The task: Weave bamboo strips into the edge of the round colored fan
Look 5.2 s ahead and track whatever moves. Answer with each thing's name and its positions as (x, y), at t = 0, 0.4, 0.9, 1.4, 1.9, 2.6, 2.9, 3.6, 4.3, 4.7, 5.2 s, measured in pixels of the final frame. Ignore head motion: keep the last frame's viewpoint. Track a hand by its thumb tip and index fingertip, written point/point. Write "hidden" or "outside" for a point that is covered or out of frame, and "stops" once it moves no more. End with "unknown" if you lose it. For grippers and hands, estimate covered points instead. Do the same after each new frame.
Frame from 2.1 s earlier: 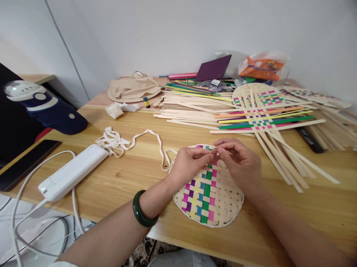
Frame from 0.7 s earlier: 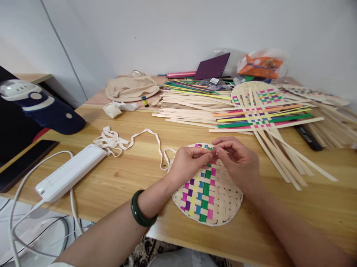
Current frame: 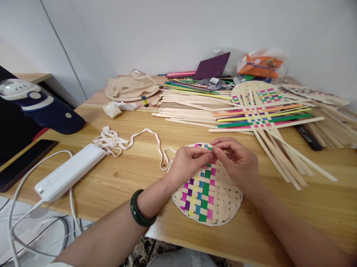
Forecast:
thin yellow thread: (213, 151) (213, 151) (217, 153) (216, 153) (216, 152) (214, 146) (223, 145) (245, 241) outside outside outside
small sewing needle: (212, 151) (213, 152) (214, 153) (214, 153) (213, 152) hidden hidden hidden (165, 264) outside outside
left hand: (217, 156)/(218, 156) (216, 155)/(219, 154) (218, 156)/(219, 156) (218, 157)/(220, 160) (215, 154)/(217, 156) (204, 144)/(203, 153) (209, 149)/(208, 155) (171, 231)/(172, 228) outside/(166, 266) outside outside
right hand: (216, 149)/(214, 151) (217, 148)/(214, 151) (221, 143)/(214, 150) (217, 145)/(215, 148) (223, 139)/(220, 144) (230, 135)/(227, 141) (236, 134)/(235, 139) (351, 259)/(328, 247) outside outside outside

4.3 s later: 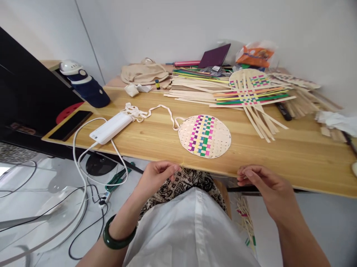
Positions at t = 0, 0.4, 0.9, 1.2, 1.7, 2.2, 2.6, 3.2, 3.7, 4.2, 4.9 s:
thin yellow thread: (210, 171) (200, 170) (195, 171) (201, 169) (210, 165) (218, 163) (220, 160) (209, 154) (207, 149) (202, 150) (264, 171)
small sewing needle: (181, 166) (186, 167) (186, 167) (184, 164) (178, 159) (172, 155) (162, 150) (156, 138) (152, 132) (143, 130) hidden
left hand: (180, 166)/(182, 170) (185, 168)/(186, 172) (186, 168)/(188, 172) (184, 166)/(186, 170) (177, 160)/(180, 165) (171, 157)/(175, 159) (161, 150)/(164, 152) (155, 138)/(155, 140) (150, 131)/(149, 134) (141, 130)/(139, 131) (181, 142)/(187, 134)
right hand: (247, 170)/(243, 174) (223, 173)/(220, 177) (204, 173)/(203, 176) (218, 172)/(217, 174) (244, 167)/(244, 166) (266, 164)/(265, 163) (282, 165)/(280, 165) (260, 166)/(260, 165) (262, 164)/(261, 164) (272, 165)/(271, 166) (273, 168)/(268, 169)

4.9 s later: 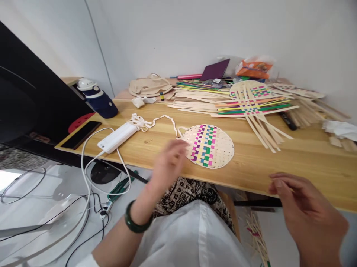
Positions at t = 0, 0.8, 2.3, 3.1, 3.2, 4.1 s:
thin yellow thread: (268, 184) (242, 181) (232, 192) (228, 181) (228, 180) (235, 178)
left hand: (182, 152)/(188, 145) (228, 186)/(230, 191) (220, 217)/(221, 223) (212, 195)/(211, 199) stops
right hand: (277, 181)/(273, 182) (256, 177)/(252, 176) (254, 158)/(251, 156) (249, 163)/(246, 164) (248, 163)/(246, 166) (267, 163)/(266, 166)

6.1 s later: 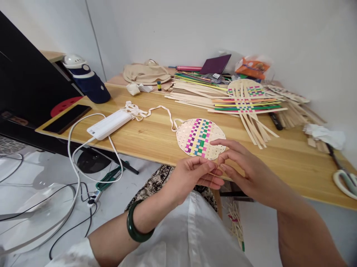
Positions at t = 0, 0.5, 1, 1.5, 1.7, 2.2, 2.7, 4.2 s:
thin yellow thread: (218, 165) (216, 169) (216, 167) (209, 167) (209, 167) (209, 168) (209, 167) (212, 174)
left hand: (216, 162)/(219, 169) (218, 167)/(214, 175) (212, 164)/(207, 174) (210, 166)/(207, 175) (211, 166)/(207, 175) (213, 166)/(209, 174) (213, 168)/(210, 174) (210, 175)/(207, 179)
right hand: (221, 166)/(219, 168) (220, 166)/(216, 167) (226, 164)/(218, 164) (214, 167)/(209, 168) (213, 168)/(209, 168) (211, 168)/(207, 167) (212, 166)/(209, 167) (219, 177)/(211, 170)

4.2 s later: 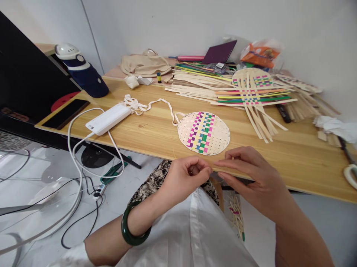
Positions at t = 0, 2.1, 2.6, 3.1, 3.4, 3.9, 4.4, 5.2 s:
thin yellow thread: (215, 170) (225, 162) (222, 152) (236, 140) (243, 127) (225, 141) (223, 154) (219, 155)
small sewing needle: hidden (163, 147) (157, 138) (144, 110) hidden hidden hidden hidden
left hand: (213, 171)/(210, 175) (161, 147)/(164, 148) (156, 138)/(156, 141) (138, 108)/(140, 112) (133, 111)/(134, 111) (225, 138)/(233, 130) (227, 156)/(227, 155) (217, 155)/(221, 158)

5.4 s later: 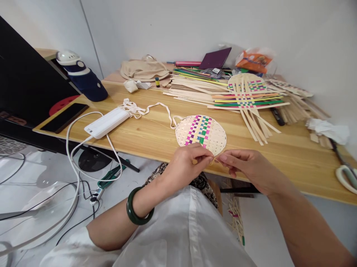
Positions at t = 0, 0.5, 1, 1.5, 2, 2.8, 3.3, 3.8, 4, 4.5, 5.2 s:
thin yellow thread: (215, 159) (215, 161) (213, 156) (211, 158) (212, 159) (215, 161) (214, 163) (214, 164) (212, 165) stops
left hand: (212, 157)/(217, 162) (211, 159)/(216, 164) (214, 162)/(216, 167) (209, 157)/(212, 160) (208, 157)/(213, 159) (210, 161)/(214, 162) (209, 163)/(213, 164) (208, 164)/(213, 164) (207, 163)/(211, 165) (205, 165)/(209, 170) (203, 166)/(205, 171)
right hand: (219, 157)/(217, 165) (218, 162)/(216, 167) (216, 154)/(215, 156) (213, 160)/(217, 166) (215, 162)/(216, 167) (218, 162)/(224, 167) (219, 163)/(223, 167) (218, 165)/(220, 168) (217, 166)/(220, 169) (220, 168)/(227, 170) (220, 164)/(217, 166)

